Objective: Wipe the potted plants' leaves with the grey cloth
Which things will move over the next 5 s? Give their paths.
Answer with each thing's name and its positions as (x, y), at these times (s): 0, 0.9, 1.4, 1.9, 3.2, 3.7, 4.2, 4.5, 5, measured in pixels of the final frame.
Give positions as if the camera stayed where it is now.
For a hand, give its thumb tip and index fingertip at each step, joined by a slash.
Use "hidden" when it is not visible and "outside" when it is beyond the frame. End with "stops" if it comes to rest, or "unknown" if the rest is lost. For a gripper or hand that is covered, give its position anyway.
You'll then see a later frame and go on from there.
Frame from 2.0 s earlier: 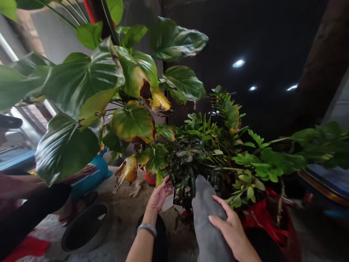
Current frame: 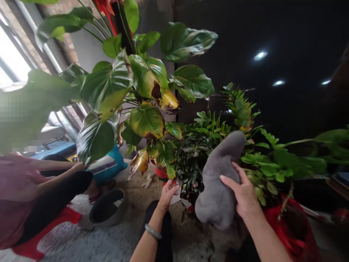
grey cloth: (219, 182) (202, 195) (202, 210) (197, 213) (199, 198) (199, 205) (194, 207) (219, 208) (221, 203)
left hand: (180, 186)/(178, 181) (177, 188)/(179, 180) (180, 191)/(180, 183) (176, 193)/(178, 179) (177, 186)/(178, 179) (177, 187)/(178, 178) (177, 184)/(179, 180) (176, 186)/(177, 178) (174, 183)/(175, 173)
right hand: (222, 177)/(227, 166) (202, 188)/(195, 170) (205, 205)/(191, 185) (202, 207)/(188, 188) (201, 186)/(190, 168) (203, 197)/(191, 179) (199, 197)/(189, 180) (216, 196)/(211, 182) (219, 189)/(216, 175)

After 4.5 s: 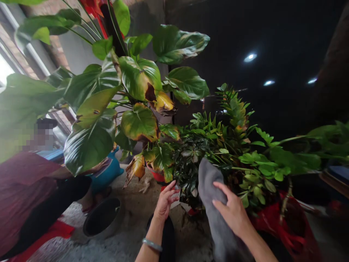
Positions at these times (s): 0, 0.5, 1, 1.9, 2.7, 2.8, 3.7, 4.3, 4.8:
grey cloth: (219, 211) (221, 206) (219, 190) (214, 192) (215, 212) (211, 215) (186, 182) (183, 187) (183, 187)
right hand: (216, 199)/(210, 184) (219, 191)/(215, 177) (219, 180)/(215, 168) (218, 179)/(222, 160) (214, 193)/(215, 183) (215, 203)/(213, 190) (191, 173)/(192, 159) (184, 181)/(180, 166) (185, 178)/(179, 163)

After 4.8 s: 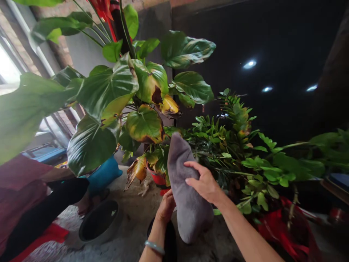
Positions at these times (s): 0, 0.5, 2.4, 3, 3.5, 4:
grey cloth: (188, 191) (188, 192) (213, 212) (225, 203) (224, 201) (228, 203)
left hand: (181, 197)/(182, 190) (180, 195)/(183, 192) (213, 237)/(206, 209) (227, 204)/(220, 184) (227, 203)/(222, 183) (231, 201)/(229, 181)
right hand: (190, 182)/(184, 166) (191, 183)/(184, 167) (224, 180)/(228, 182) (228, 188)/(235, 192) (231, 192)/(236, 195) (229, 193)/(235, 197)

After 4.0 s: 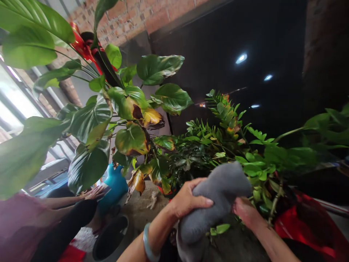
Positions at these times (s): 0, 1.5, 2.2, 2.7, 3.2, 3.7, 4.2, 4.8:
grey cloth: (210, 205) (213, 222) (170, 180) (156, 187) (169, 217) (187, 222) (203, 207) (200, 196)
left hand: (211, 202)/(213, 183) (210, 232)/(211, 204) (169, 181)/(164, 170) (158, 183)/(150, 174) (171, 205)/(167, 197) (183, 229)/(181, 206) (201, 210)/(197, 189) (197, 197)/(196, 179)

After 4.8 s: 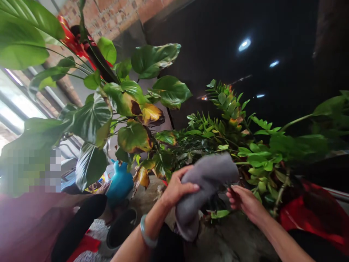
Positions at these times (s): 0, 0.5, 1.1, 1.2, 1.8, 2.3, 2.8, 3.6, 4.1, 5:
grey cloth: (203, 189) (205, 204) (206, 190) (191, 170) (175, 186) (169, 178) (159, 174) (199, 217) (198, 213) (199, 185)
left hand: (200, 190)/(198, 172) (203, 202)/(204, 183) (201, 195)/(201, 174) (194, 176)/(192, 162) (178, 182)/(172, 172) (171, 178)/(165, 170) (163, 178)/(156, 170) (200, 215)/(196, 201) (200, 220)/(197, 204) (196, 189)/(194, 168)
right hand: (228, 188)/(230, 191) (227, 190)/(230, 193) (229, 189)/(229, 191) (227, 189)/(228, 191) (225, 191)/(226, 194) (222, 190)/(223, 193) (223, 191)/(224, 193) (220, 185)/(227, 187) (219, 177)/(219, 171) (223, 190)/(224, 187)

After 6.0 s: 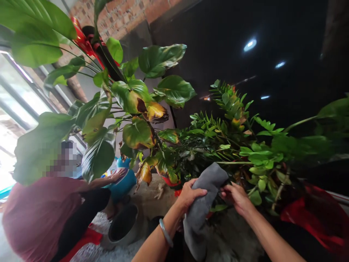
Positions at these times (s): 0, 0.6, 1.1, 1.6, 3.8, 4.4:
grey cloth: (203, 204) (190, 160) (195, 163) (194, 162) hidden (172, 178)
left hand: (208, 192)/(206, 183) (192, 158)/(190, 149) (196, 165)/(193, 153) (193, 169)/(189, 154) unknown
right hand: (222, 187)/(225, 186) (218, 178)/(223, 183) (220, 179)/(229, 185) (219, 183)/(227, 187) (219, 186)/(226, 188) (219, 186)/(226, 186)

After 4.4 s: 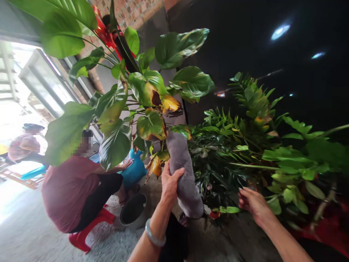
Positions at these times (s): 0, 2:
grey cloth: (183, 175) (213, 186)
left hand: (184, 172)/(178, 162) (213, 190)/(216, 171)

